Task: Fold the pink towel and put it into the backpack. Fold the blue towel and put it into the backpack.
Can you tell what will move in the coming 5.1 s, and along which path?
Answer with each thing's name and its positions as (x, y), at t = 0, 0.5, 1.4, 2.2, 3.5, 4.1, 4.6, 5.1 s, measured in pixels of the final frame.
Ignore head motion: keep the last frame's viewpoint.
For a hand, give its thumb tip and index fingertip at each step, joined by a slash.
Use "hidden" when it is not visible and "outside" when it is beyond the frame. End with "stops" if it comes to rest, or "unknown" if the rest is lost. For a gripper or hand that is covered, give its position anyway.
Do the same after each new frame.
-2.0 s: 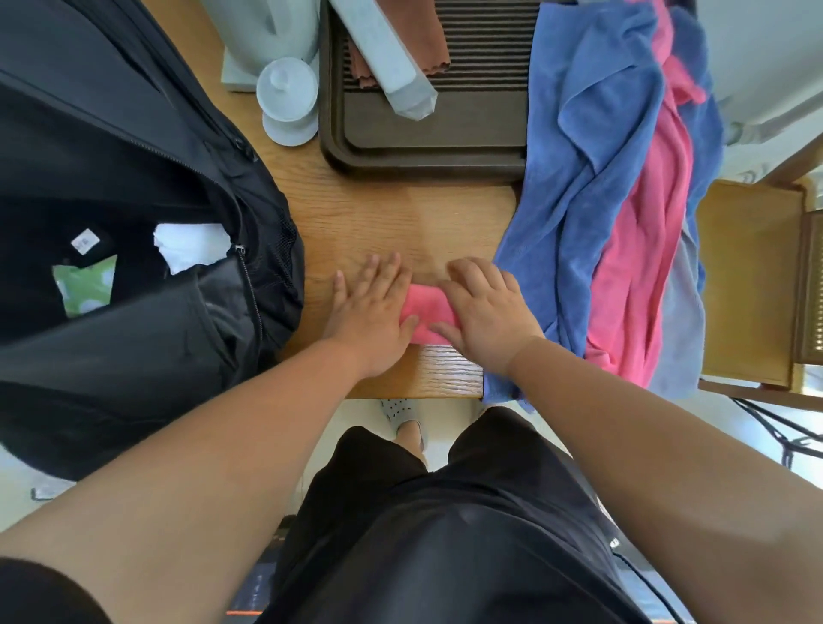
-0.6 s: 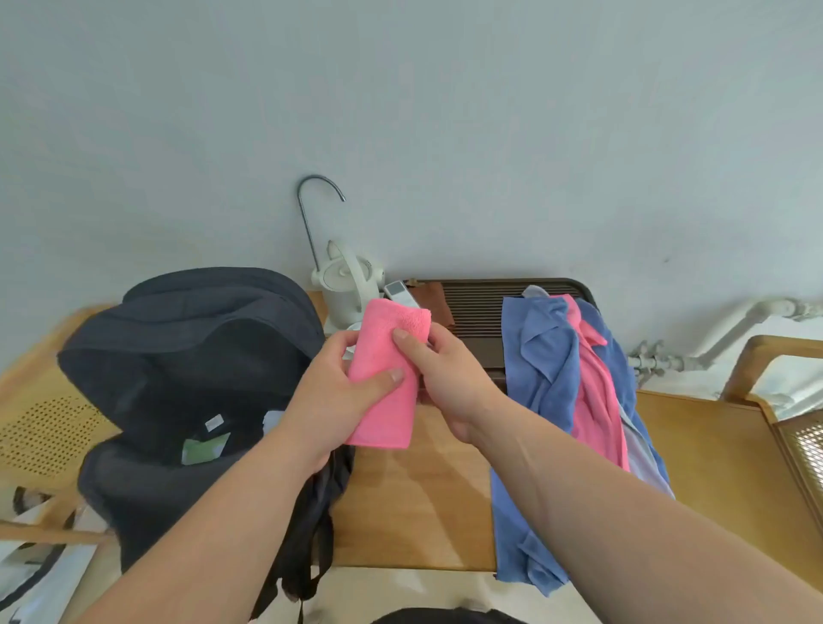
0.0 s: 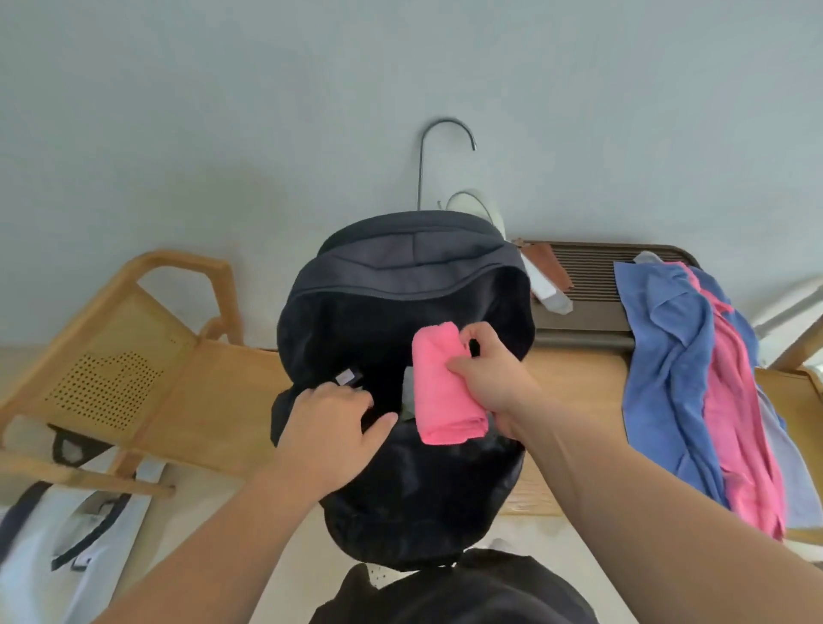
folded pink towel: (446, 383) (370, 401) (343, 395) stops
blue Yoga Fitness towel: (669, 373) (669, 373) (669, 373) (669, 373) (659, 386) (698, 371) (681, 393) (676, 419)
left hand: (394, 408)/(369, 417) (338, 466)/(345, 436) (326, 471)/(325, 438) (472, 427)/(459, 404) (644, 434)/(656, 439) (682, 373)/(689, 379) (746, 317)/(706, 323) (663, 313)/(663, 331)
right hand: (455, 363)/(455, 346) (377, 378)/(365, 382) (356, 430)/(334, 384) (484, 404)/(474, 402) (724, 474)/(710, 414) (732, 405)/(726, 407) (749, 355)/(765, 342) (777, 412)/(761, 413)

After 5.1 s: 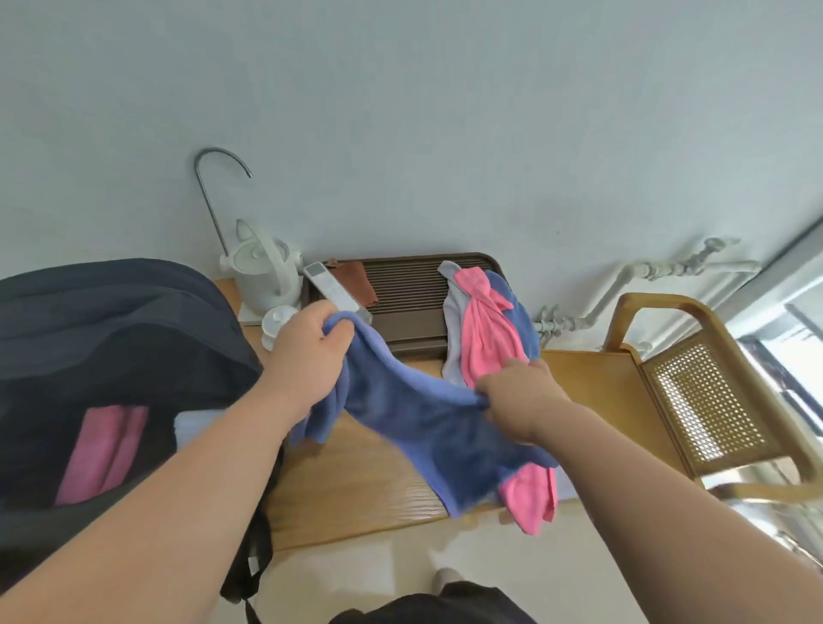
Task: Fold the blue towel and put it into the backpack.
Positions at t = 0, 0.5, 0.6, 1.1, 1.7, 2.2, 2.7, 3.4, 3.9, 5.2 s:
blue Yoga Fitness towel: (418, 418) (429, 467) (443, 488) (477, 432) (471, 406) (475, 410) (479, 405) (467, 405) (460, 399) (413, 422)
left hand: (342, 321)/(332, 339) (367, 388)/(358, 396) (360, 376)/(354, 388) (380, 373)/(379, 385) (404, 362)/(384, 343) (491, 445)/(465, 409) (479, 450)/(463, 414) (430, 453)/(405, 425) (341, 487)/(333, 480) (306, 462)/(306, 478)
right hand: (492, 397)/(483, 400) (540, 463)/(560, 457) (558, 435)/(577, 434) (548, 367)/(559, 366) (527, 324)/(536, 306) (549, 412)/(562, 414) (555, 429)/(571, 427) (522, 404)/(536, 411) (387, 440)/(368, 439) (337, 327)/(325, 333)

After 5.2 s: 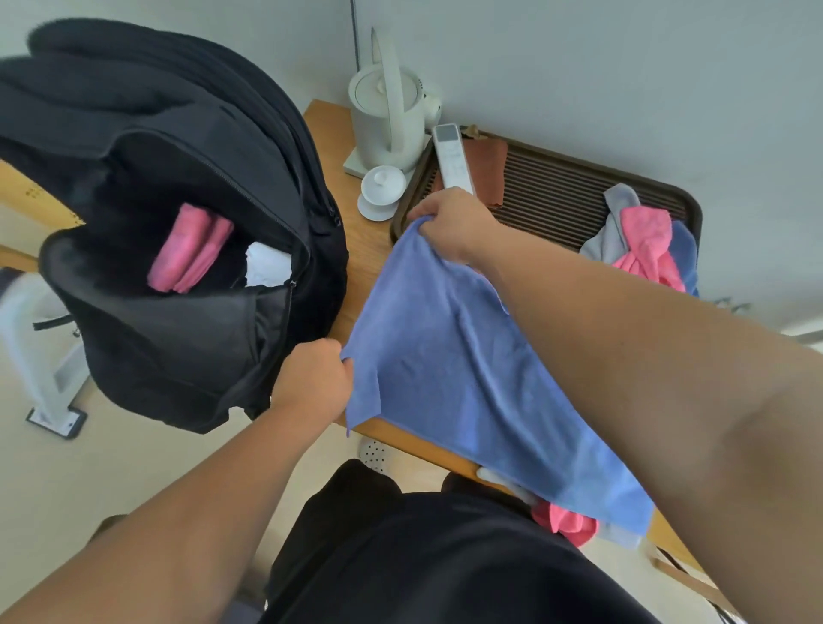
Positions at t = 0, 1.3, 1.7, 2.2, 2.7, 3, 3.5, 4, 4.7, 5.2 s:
blue Yoga Fitness towel: (463, 373) (564, 398) (553, 399) (545, 399) (485, 389) (450, 380) (456, 382) stops
left hand: (336, 354)/(324, 373) (515, 419)/(515, 424) (529, 410)/(516, 421) (436, 410)/(424, 417) (367, 401)/(357, 396) (346, 396)/(332, 379) (415, 323)/(415, 279) (406, 302)/(399, 316) (402, 312)/(395, 306) (401, 310)/(399, 307)
right hand: (427, 225)/(411, 225) (575, 298)/(556, 286) (577, 335)/(579, 315) (483, 325)/(459, 306) (435, 291)/(420, 281) (426, 314)/(428, 287) (460, 336)/(465, 298) (464, 336)/(455, 302) (464, 337)/(456, 300) (464, 332)/(461, 308)

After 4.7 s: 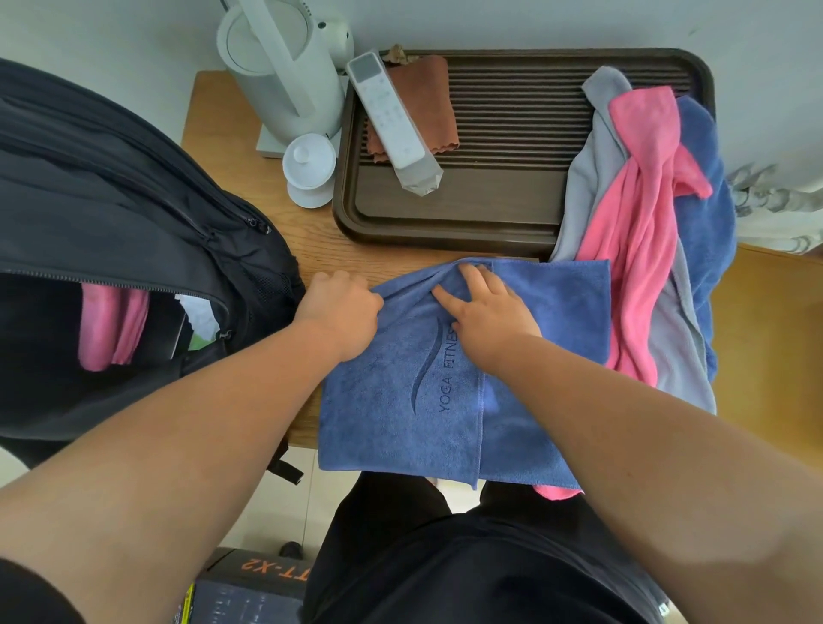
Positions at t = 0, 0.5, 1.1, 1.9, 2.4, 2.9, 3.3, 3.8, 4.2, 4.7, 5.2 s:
blue Yoga Fitness towel: (463, 373) (464, 374) (464, 377) (462, 377) (466, 378) (459, 369) (461, 369) (463, 369) (461, 364) (454, 362) (437, 363)
left hand: (377, 311)/(369, 303) (375, 308)/(373, 304) (343, 301)/(346, 276) (339, 306)/(365, 294) (372, 324)/(376, 323) (337, 261)/(345, 259) (375, 283)/(376, 275) (371, 273)/(363, 270) (341, 268)/(348, 256) (414, 365)/(363, 302) (468, 422)/(432, 400)
right hand: (456, 316)/(436, 276) (454, 312)/(445, 283) (404, 286)/(407, 291) (397, 330)/(399, 327) (413, 326)/(419, 311) (458, 313)/(455, 267) (464, 315)/(466, 282) (463, 306)/(476, 273) (463, 315)/(480, 276) (425, 378)/(442, 298) (485, 385)/(492, 315)

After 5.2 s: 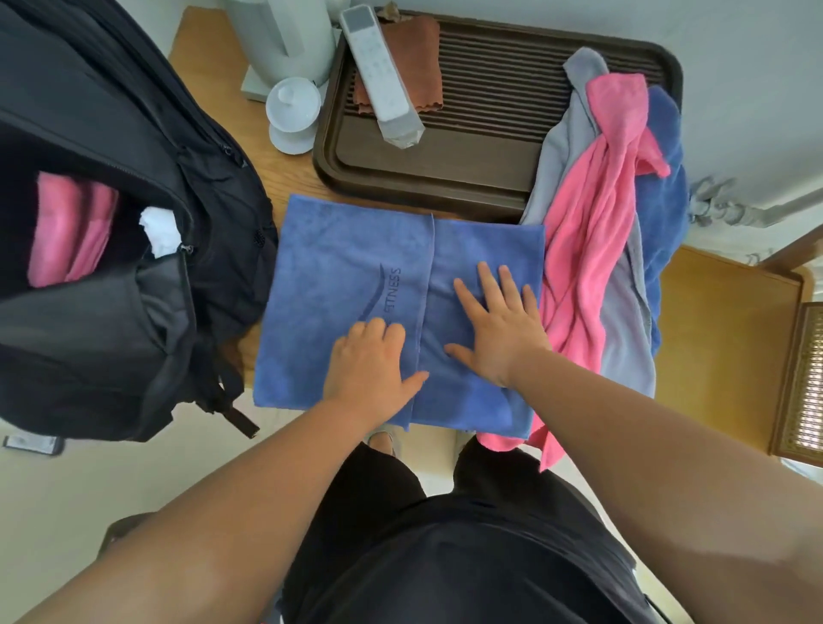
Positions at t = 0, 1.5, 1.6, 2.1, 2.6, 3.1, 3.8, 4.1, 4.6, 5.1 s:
blue Yoga Fitness towel: (401, 315) (432, 326) (429, 326) (459, 322) (450, 327) (444, 326) (407, 328) (396, 247) (396, 354) (418, 335)
left hand: (425, 373)/(393, 349) (504, 403)/(509, 406) (505, 402)/(509, 404) (524, 406)/(529, 406) (436, 304)/(416, 296) (377, 236)/(366, 229) (256, 198)/(204, 200) (219, 131)/(127, 115) (244, 257)/(260, 253) (322, 216)/(324, 230)
right hand: (446, 341)/(460, 274) (513, 301)/(532, 306) (512, 300)/(526, 301) (535, 297)/(561, 305) (513, 266)/(525, 233) (541, 257)/(532, 224) (613, 257)/(614, 255) (684, 257)/(706, 258) (701, 350)/(653, 316) (580, 265)/(562, 261)

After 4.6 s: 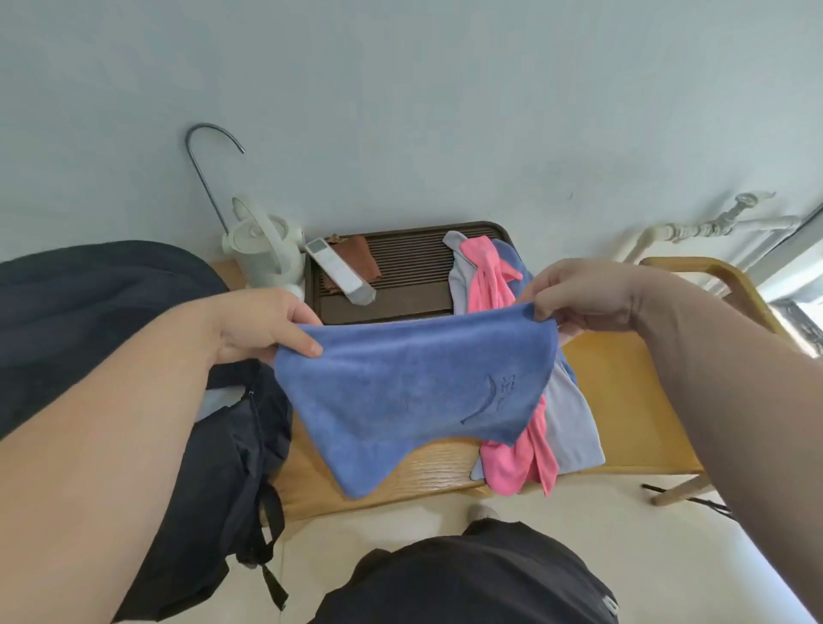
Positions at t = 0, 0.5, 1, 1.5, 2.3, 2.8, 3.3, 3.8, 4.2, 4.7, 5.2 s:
blue Yoga Fitness towel: (418, 386) (417, 413) (401, 377) (400, 402) (397, 407) (398, 407) (404, 409) (438, 397) (446, 398) (445, 398) (440, 407)
left hand: (324, 360)/(332, 356) (329, 355)/(332, 364) (324, 351)/(333, 354) (315, 429)/(326, 429) (377, 416)/(347, 382) (369, 413)/(324, 382) (344, 406)/(340, 403) (414, 380)/(411, 373) (477, 391)/(457, 375) (453, 423)/(420, 398) (423, 430)/(400, 425)
right hand: (543, 325)/(530, 329) (498, 335)/(487, 338) (472, 332)/(467, 329) (478, 428)/(475, 424) (398, 407)/(409, 369) (392, 428)/(410, 369) (378, 431)/(391, 385) (454, 390)/(451, 385) (486, 391)/(473, 375) (466, 405)/(445, 378) (450, 394)/(433, 375)

